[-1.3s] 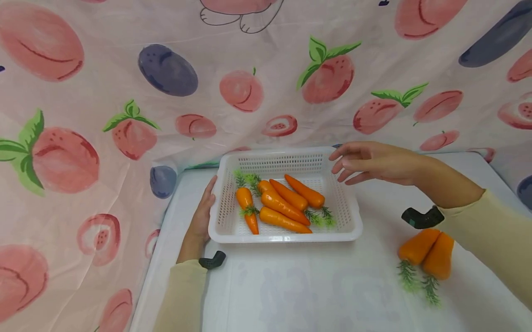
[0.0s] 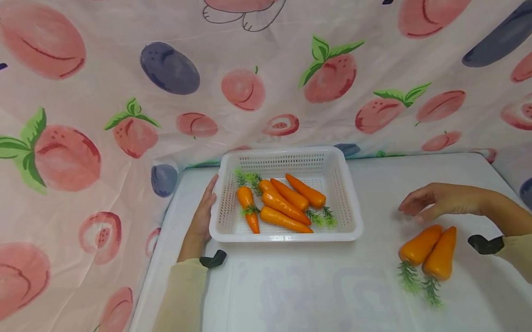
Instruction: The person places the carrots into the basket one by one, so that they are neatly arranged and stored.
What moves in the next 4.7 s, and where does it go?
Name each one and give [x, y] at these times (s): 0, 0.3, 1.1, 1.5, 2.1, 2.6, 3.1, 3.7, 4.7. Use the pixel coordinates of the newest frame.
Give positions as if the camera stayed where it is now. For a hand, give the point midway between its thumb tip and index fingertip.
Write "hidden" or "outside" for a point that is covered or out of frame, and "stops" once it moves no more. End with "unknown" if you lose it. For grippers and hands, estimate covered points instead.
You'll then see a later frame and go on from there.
orange toy carrot with green leaves: [420, 245] [420, 245] [418, 249] [416, 249] [413, 240] [410, 230] [410, 214] [410, 204] [395, 190]
right hand: [408, 214] [411, 231] [408, 248] [407, 247] [403, 235] [399, 227] [399, 208] [400, 185] [391, 170]

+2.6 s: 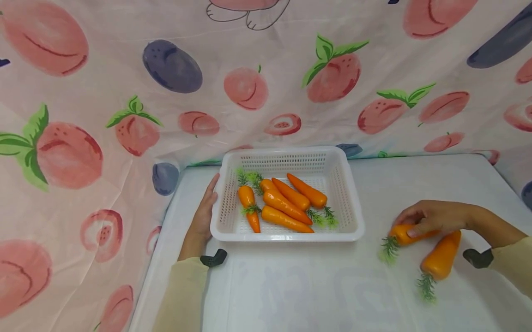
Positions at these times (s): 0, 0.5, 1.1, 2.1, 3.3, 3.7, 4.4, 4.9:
orange toy carrot with green leaves: [414, 232] [413, 215] [413, 204] [397, 191] [373, 175] [363, 171] [347, 163] [336, 162]
right hand: [400, 228] [401, 208] [402, 186] [394, 171] [368, 153] [357, 149] [339, 141] [327, 140]

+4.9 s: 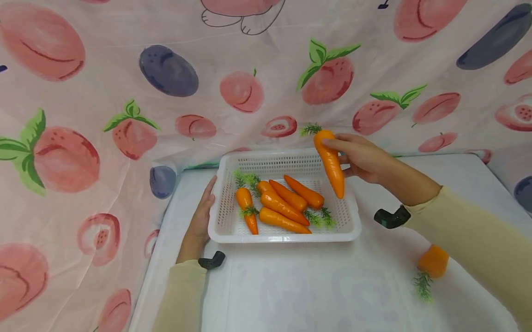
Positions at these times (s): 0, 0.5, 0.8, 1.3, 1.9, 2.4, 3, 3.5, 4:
orange toy carrot with green leaves: [331, 162] [322, 163] [319, 164] [313, 166] [313, 166] [288, 196] stops
right hand: [323, 141] [314, 143] [311, 144] [306, 146] [305, 147] [307, 146] [313, 148] [328, 151] [359, 166]

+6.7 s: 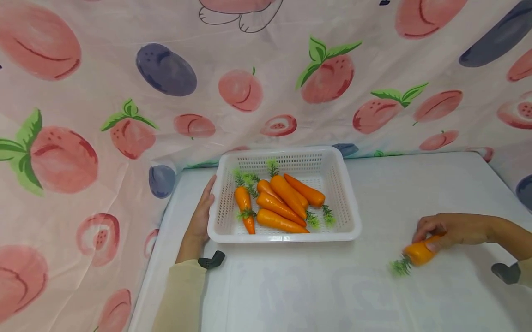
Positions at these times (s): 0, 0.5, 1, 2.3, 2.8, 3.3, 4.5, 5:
orange toy carrot with green leaves: hidden hidden [438, 261] hidden [473, 299] [462, 285] [427, 231] [415, 200]

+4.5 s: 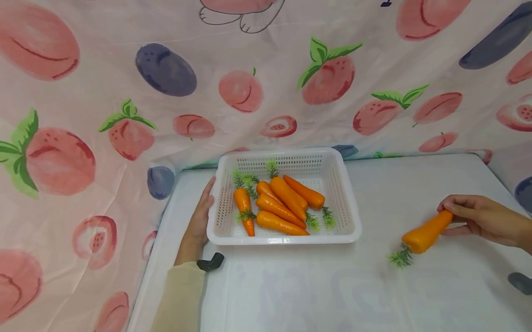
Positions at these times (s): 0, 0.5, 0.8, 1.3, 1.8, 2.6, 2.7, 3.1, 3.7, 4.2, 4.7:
orange toy carrot with green leaves: [427, 232] [415, 202] [404, 183] [377, 167] [357, 160] [333, 154] [329, 153] [314, 153] [302, 156] [301, 155] [297, 179]
right hand: [440, 209] [434, 183] [425, 167] [400, 151] [379, 143] [359, 138] [356, 138] [341, 138] [328, 140] [328, 139] unknown

